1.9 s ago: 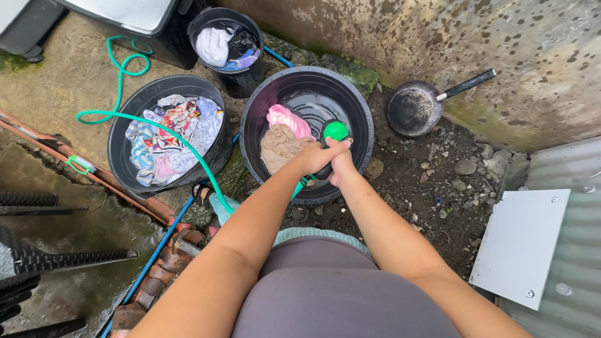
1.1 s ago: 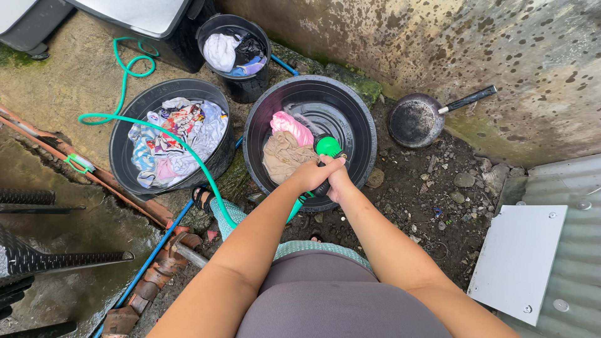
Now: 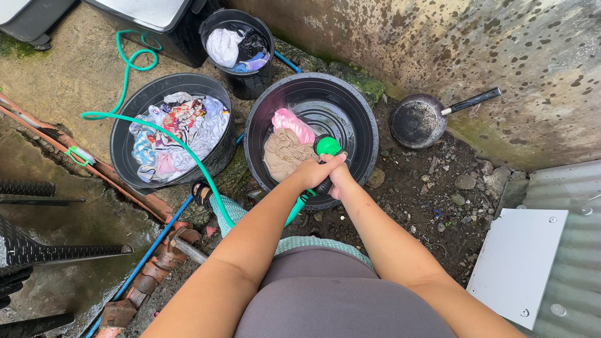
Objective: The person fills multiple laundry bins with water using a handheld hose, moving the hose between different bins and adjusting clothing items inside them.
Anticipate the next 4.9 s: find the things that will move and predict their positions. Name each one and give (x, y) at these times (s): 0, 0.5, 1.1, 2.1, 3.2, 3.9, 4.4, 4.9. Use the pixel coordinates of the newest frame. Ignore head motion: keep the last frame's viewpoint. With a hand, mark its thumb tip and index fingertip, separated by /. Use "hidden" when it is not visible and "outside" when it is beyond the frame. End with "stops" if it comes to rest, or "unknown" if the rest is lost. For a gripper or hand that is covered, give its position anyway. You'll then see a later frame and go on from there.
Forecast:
green garden hose with spray nozzle: (328, 148) (331, 148) (335, 145) (339, 145) (337, 144) (339, 145) (345, 150) (329, 148)
left hand: (342, 158)/(316, 164) (345, 158)/(319, 166) (346, 157)/(320, 164) (347, 158)/(319, 160) (347, 157)/(321, 161) (347, 158)/(320, 162) (317, 162)/(313, 187) (287, 161)/(283, 188)
right hand: (323, 154)/(317, 160) (326, 154)/(320, 159) (328, 152)/(323, 156) (332, 150)/(326, 154) (330, 149)/(324, 154) (331, 151)/(325, 155) (350, 139)/(340, 148) (335, 134)/(324, 144)

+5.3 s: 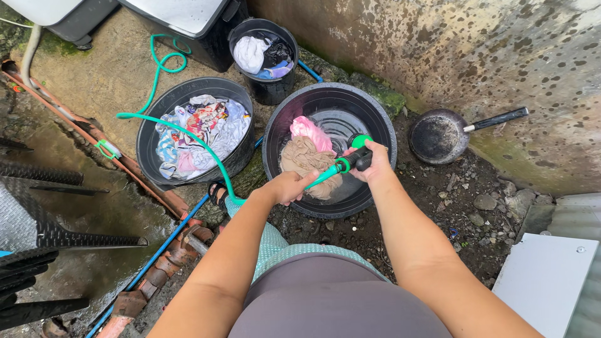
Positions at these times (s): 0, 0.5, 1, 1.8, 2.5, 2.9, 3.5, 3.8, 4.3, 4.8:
green garden hose with spray nozzle: (358, 153) (368, 157) (381, 176) (409, 171) (391, 161) (373, 163) (379, 167) (372, 160) (363, 156) (365, 156)
left hand: (316, 172)/(299, 198) (313, 167)/(293, 185) (328, 173)/(307, 187) (344, 167)/(324, 182) (327, 161)/(310, 175) (314, 166)/(301, 183) (319, 177)/(306, 191) (313, 177)/(301, 192) (301, 177)/(294, 190) (302, 176)/(294, 190)
right hand: (367, 140)/(355, 147) (379, 145)/(365, 148) (391, 168)/(381, 166) (424, 164)/(408, 163) (407, 155)/(390, 155) (386, 155)/(370, 156) (391, 158)/(375, 159) (381, 149)/(367, 152) (373, 145)/(360, 149) (374, 146)/(361, 151)

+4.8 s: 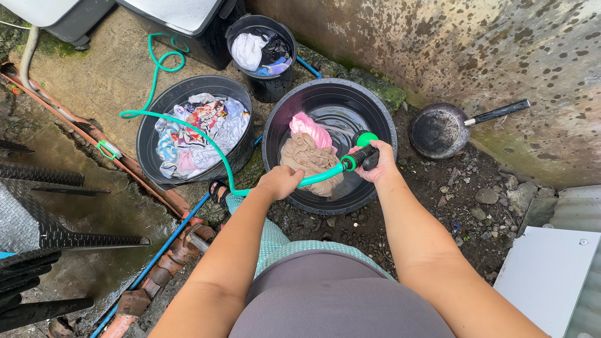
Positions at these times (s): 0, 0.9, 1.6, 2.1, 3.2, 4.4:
green garden hose with spray nozzle: (363, 151) (361, 152) (362, 154) (364, 157) (368, 147) (390, 181)
left hand: (300, 172)/(293, 186) (298, 170)/(290, 185) (298, 172)/(291, 186) (301, 171)/(293, 185) (301, 162)/(293, 176) (326, 172)/(314, 185)
right hand: (373, 141)/(360, 146) (371, 141)/(358, 146) (371, 144)/(359, 148) (374, 148)/(362, 152) (380, 136)/(365, 139) (400, 171)/(387, 171)

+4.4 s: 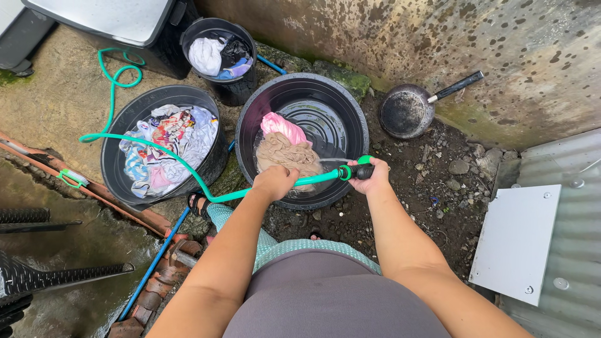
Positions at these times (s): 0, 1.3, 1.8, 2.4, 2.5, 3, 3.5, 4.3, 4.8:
green garden hose with spray nozzle: (361, 170) (348, 152) (347, 153) (347, 152) (347, 150) (343, 142) (339, 138) (344, 163) (345, 142)
left hand: (297, 170)/(288, 185) (281, 165)/(275, 185) (279, 165)/(272, 181) (280, 164)/(274, 180) (280, 163)/(273, 179) (275, 162)/(269, 178) (273, 163)/(268, 179) (281, 171)/(272, 186) (276, 162)/(270, 177)
right hand: (370, 159)/(358, 161) (357, 142)/(345, 145) (355, 143)/(342, 146) (356, 142)/(343, 146) (355, 140)/(343, 144) (351, 132)/(340, 136) (346, 129)/(335, 134) (352, 154)/(340, 156) (352, 134)/(340, 138)

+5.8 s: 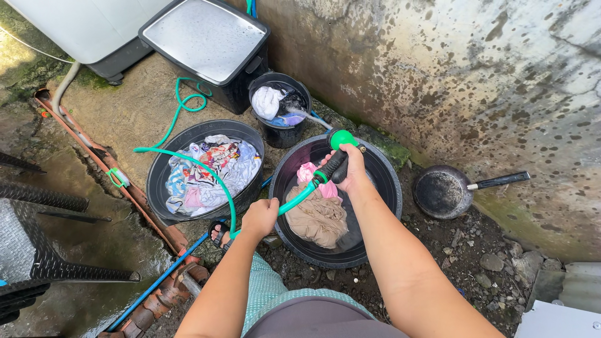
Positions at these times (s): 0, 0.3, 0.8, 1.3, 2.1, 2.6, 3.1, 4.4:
green garden hose with spray nozzle: (339, 154) (331, 146) (325, 146) (326, 149) (330, 157) (327, 159) (328, 163) (327, 156)
left hand: (275, 199)/(274, 212) (273, 185)/(276, 206) (284, 180)/(283, 205) (288, 185)/(287, 212) (287, 189)/(286, 214) (284, 193)/(283, 214) (285, 194)/(283, 213) (282, 188)/(282, 204)
right hand: (341, 145)/(334, 151) (333, 135)/(325, 142) (325, 139)/(318, 146) (327, 141)/(320, 149) (332, 149)/(324, 157) (329, 152)/(320, 159) (330, 155)/(321, 162) (329, 146)/(321, 154)

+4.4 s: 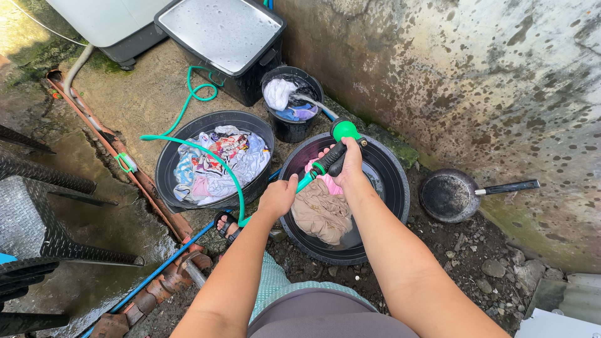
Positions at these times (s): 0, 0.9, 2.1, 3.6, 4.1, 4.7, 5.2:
left hand: (295, 176)/(292, 193) (300, 176)/(297, 195) (302, 178)/(297, 198) (302, 182)/(297, 208) (301, 182)/(297, 209) (299, 172)/(297, 198) (304, 177)/(299, 203)

